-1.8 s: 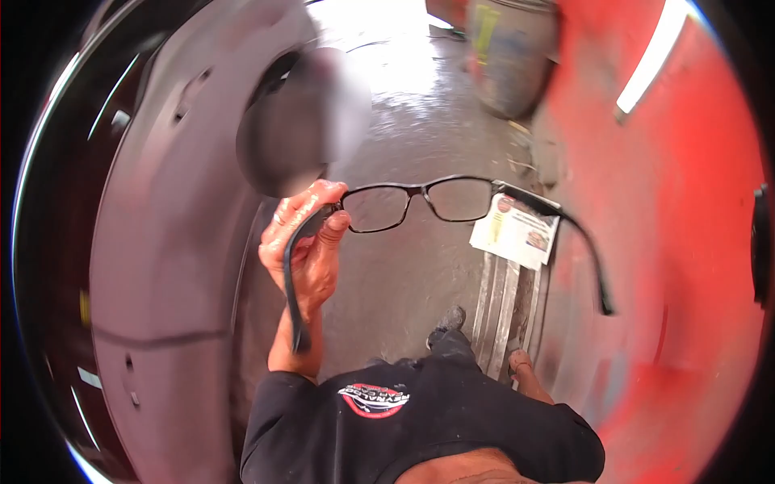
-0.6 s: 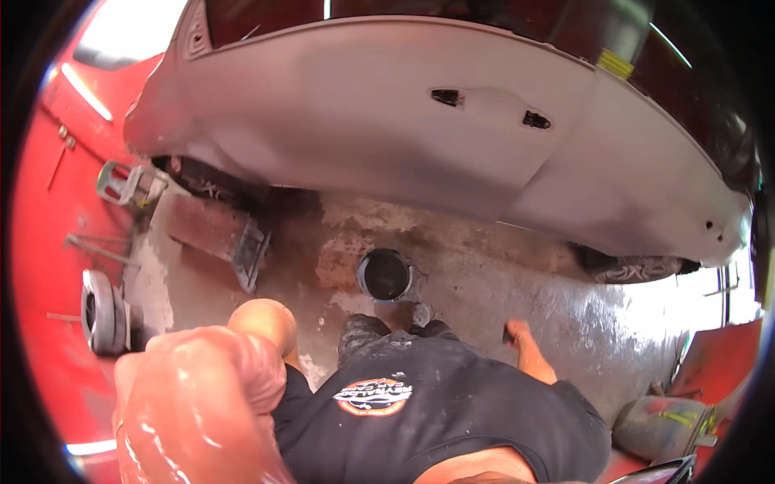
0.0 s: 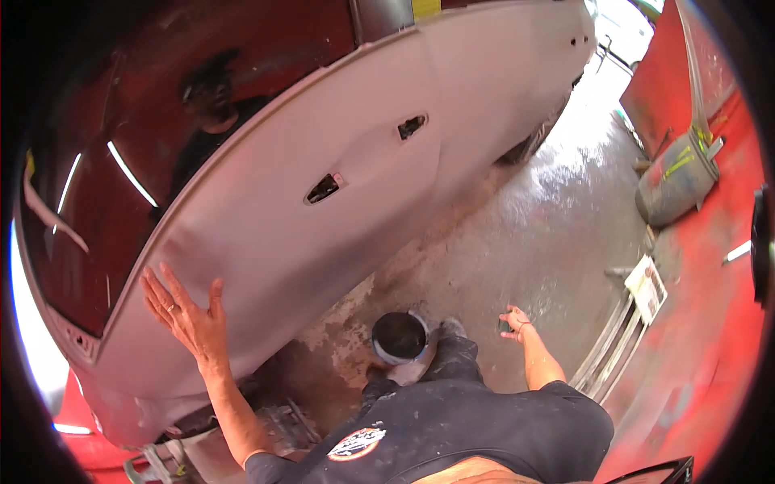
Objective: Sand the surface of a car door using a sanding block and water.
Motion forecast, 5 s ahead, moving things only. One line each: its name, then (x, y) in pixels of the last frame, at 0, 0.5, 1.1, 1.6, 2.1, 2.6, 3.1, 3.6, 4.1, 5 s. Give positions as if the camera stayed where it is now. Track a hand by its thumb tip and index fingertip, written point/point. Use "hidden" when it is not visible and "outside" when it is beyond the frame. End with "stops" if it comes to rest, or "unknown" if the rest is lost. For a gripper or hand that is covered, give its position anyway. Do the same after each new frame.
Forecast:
sanding block wrapped in sandpaper: (505, 325) (394, 342) (402, 334) (426, 63) (416, 64) (274, 163) (361, 96) (426, 38) (444, 32) (314, 84)
right hand: (503, 311)/(506, 305) (395, 340)/(392, 338) (406, 324)/(403, 325) (416, 72)/(438, 55) (382, 84)/(419, 61) (260, 180)/(290, 133) (353, 97)/(379, 58) (386, 60)/(415, 31) (398, 44)/(426, 28) (306, 101)/(322, 73)

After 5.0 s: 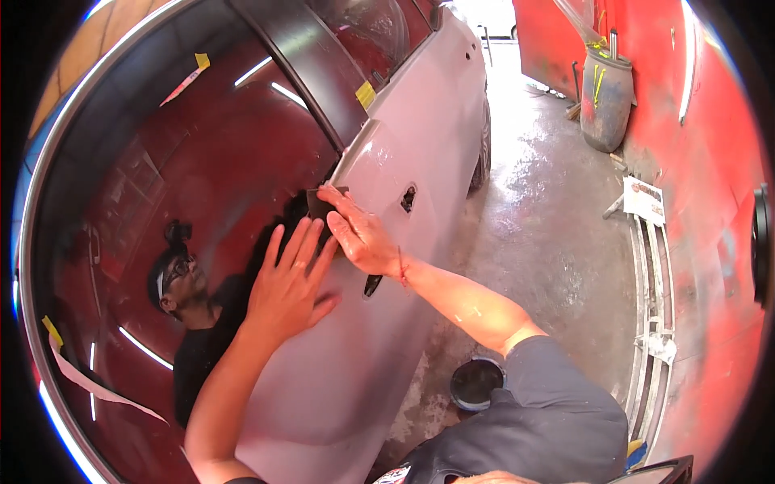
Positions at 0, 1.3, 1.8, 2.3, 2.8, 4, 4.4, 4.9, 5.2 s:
sanding block wrapped in sandpaper: (325, 203) (336, 217) stops
left hand: (336, 305)/(327, 246) (351, 279)/(334, 228) unknown
right hand: (328, 219)/(323, 192) (383, 113)/(385, 114) (388, 112)/(391, 118) (387, 110)/(392, 116) (381, 116)/(385, 118) (380, 115)/(386, 116) (387, 114)/(392, 118) (387, 110)/(392, 115) (420, 120)/(422, 130)

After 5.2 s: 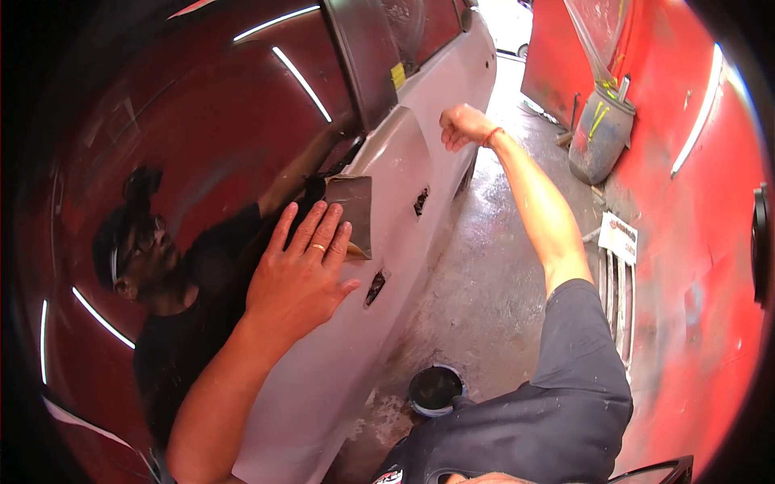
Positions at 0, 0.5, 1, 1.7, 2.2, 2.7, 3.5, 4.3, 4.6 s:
sanding block wrapped in sandpaper: (350, 214) (343, 226) (363, 267) (342, 251) (399, 123) (406, 165) (425, 155) (368, 222) (371, 223)
left hand: (353, 283)/(344, 229) (317, 273)/(322, 257) (329, 284)/(337, 272) (333, 250)/(324, 206) (318, 220)/(303, 179) (329, 238)/(324, 200) (324, 242)/(343, 204) (319, 239)/(338, 192) (321, 240)/(336, 195)
right hand: (442, 120)/(441, 131) (425, 321)/(421, 298) (352, 292)/(348, 247) (342, 269)/(325, 231) (384, 136)/(389, 111) (372, 183)/(396, 158) (410, 156)/(418, 150) (372, 193)/(378, 164) (361, 229)/(367, 193)

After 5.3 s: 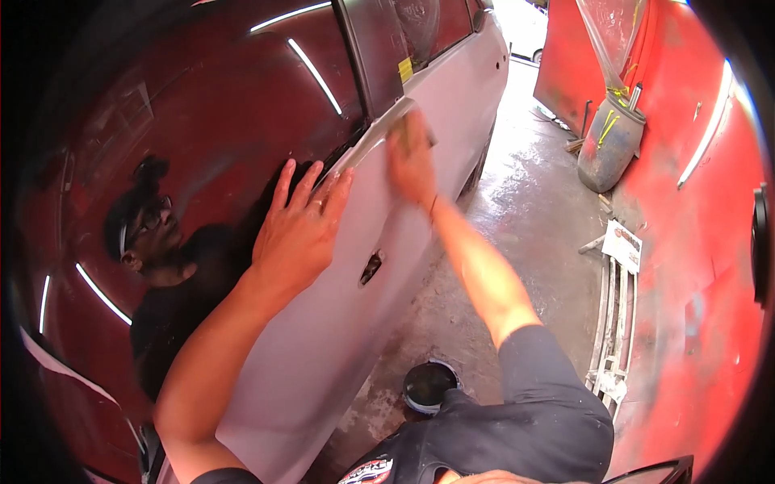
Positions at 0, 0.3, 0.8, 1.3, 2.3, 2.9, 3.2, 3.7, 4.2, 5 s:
sanding block wrapped in sandpaper: (412, 132) (384, 178) (386, 188) (411, 147) (417, 123) (380, 179) (374, 193) (403, 163) (363, 169) (428, 146)
left hand: (326, 211)/(344, 168) (322, 216)/(339, 175) (307, 223)/(332, 179) (301, 223)/(329, 182) (321, 215)/(348, 174) (309, 217)/(336, 177) (299, 225)/(328, 185) (322, 229)/(338, 192) (284, 219)/(307, 194) (300, 222)/(332, 182)
right hand: (386, 144)/(400, 116) (386, 162)/(395, 140) (370, 189)/(381, 172) (388, 149)/(414, 150) (394, 124)/(420, 105) (370, 177)/(398, 155) (357, 199)/(388, 175) (391, 167)/(425, 159) (350, 171)/(374, 143) (389, 157)/(400, 141)

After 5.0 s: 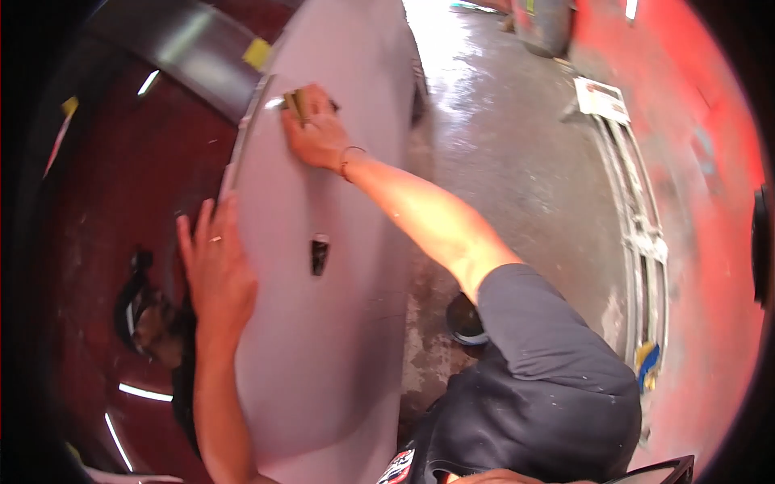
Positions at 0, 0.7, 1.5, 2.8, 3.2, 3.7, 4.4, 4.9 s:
sanding block wrapped in sandpaper: (304, 105) (293, 86) (379, 156) (322, 192) (312, 215) (322, 241) (335, 213) (341, 192)
left hand: (220, 252)/(222, 202) (228, 234)/(224, 182) (224, 245)/(223, 199) (225, 251)/(235, 212) (227, 249)/(236, 211) (224, 254)/(235, 214) (253, 244)/(252, 217) (254, 242)/(250, 217)
right hand: (272, 140)/(277, 118) (270, 118)/(272, 93) (357, 170)/(353, 170) (312, 217)/(309, 191) (303, 231)/(304, 200) (320, 243)/(312, 215) (338, 227)/(323, 205) (340, 215)/(326, 195)

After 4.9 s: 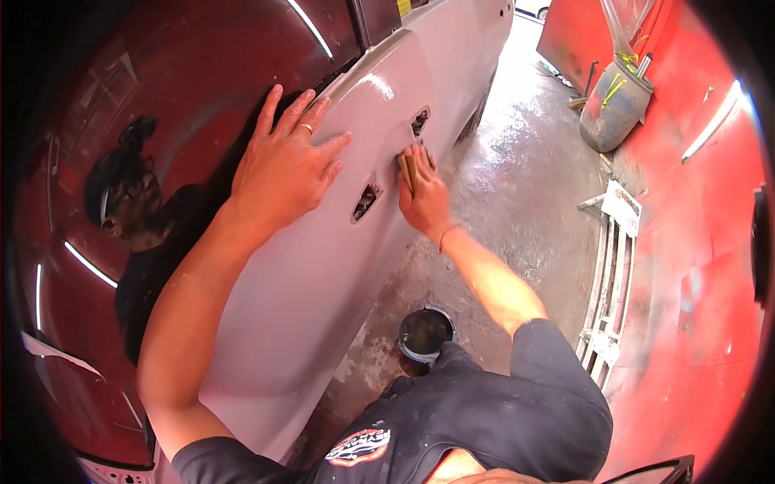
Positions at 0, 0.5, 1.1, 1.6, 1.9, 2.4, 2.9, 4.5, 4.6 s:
sanding block wrapped in sandpaper: (413, 167) (411, 166) (393, 169) (390, 163) (390, 158) (413, 81) (344, 114) (414, 291) (400, 302)
left hand: (333, 161)/(343, 136) (333, 160)/(344, 143) (332, 159)/(344, 141) (331, 161)/(342, 145) (319, 153)/(336, 129) (306, 146)/(330, 103) (303, 149)/(328, 110) (414, 294)/(392, 296) (402, 299)/(378, 303)
right hand: (400, 185)/(398, 161) (393, 186)/(394, 162) (376, 162)/(382, 148) (372, 171)/(381, 149) (372, 160)/(380, 135) (380, 99)/(404, 76) (360, 102)/(387, 88) (484, 263)/(459, 261) (481, 251)/(456, 249)

